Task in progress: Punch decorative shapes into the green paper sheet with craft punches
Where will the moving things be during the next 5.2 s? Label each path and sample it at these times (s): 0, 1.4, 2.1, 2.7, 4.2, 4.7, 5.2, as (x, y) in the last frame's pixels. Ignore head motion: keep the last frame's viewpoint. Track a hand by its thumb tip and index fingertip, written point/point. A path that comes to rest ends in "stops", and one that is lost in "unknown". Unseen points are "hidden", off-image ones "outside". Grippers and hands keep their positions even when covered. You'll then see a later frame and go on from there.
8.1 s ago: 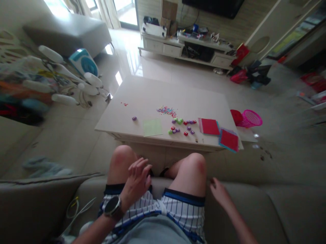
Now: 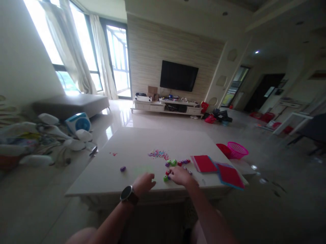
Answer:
light green paper sheet: (143, 174) (144, 181) (144, 179) (144, 181) (151, 194) (153, 191) (153, 192)
green craft punch: (166, 178) (166, 178) (161, 172) (161, 167) stops
left hand: (153, 183)/(153, 181) (153, 190)/(157, 180) (155, 193)/(158, 187) (155, 194)/(158, 188) (151, 184)/(154, 176) (154, 180)/(154, 180) (155, 179)/(154, 178)

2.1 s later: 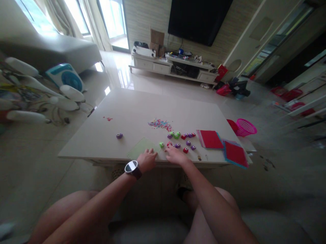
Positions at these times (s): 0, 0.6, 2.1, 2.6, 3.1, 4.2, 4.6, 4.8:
light green paper sheet: (143, 148) (143, 150) (150, 162) (152, 159) (152, 160) (150, 164) stops
red craft punch: (170, 144) (170, 144) (167, 150) (166, 147) (166, 146) (165, 150) stops
left hand: (153, 163)/(157, 157) (154, 164)/(157, 158) (150, 154)/(154, 147) (153, 150)/(154, 150) (154, 150)/(154, 149) (151, 152)/(155, 150) stops
right hand: (167, 156)/(164, 153) (166, 155)/(162, 150) (167, 151)/(165, 151) (165, 149)/(164, 149) (165, 149)/(164, 148) (164, 153)/(162, 152) stops

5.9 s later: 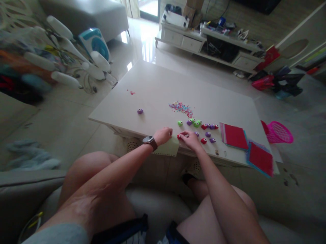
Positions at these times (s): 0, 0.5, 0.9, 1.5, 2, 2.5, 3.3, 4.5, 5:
light green paper sheet: (167, 146) (167, 145) (167, 146) (167, 145) (166, 144) (164, 140) (162, 136) stops
red craft punch: (180, 137) (179, 136) (180, 137) (179, 137) (187, 136) (188, 133) hidden hidden hidden
left hand: (170, 137)/(171, 136) (170, 137)/(171, 136) (180, 133)/(171, 136) unknown
right hand: (180, 135)/(180, 135) (179, 135)/(180, 136) (178, 136)/(182, 136) (176, 137)/(181, 137) (186, 134)/(188, 134) (188, 135)/(185, 134) (190, 138)/(185, 136) (194, 128)/(192, 127) (190, 132)/(185, 131)

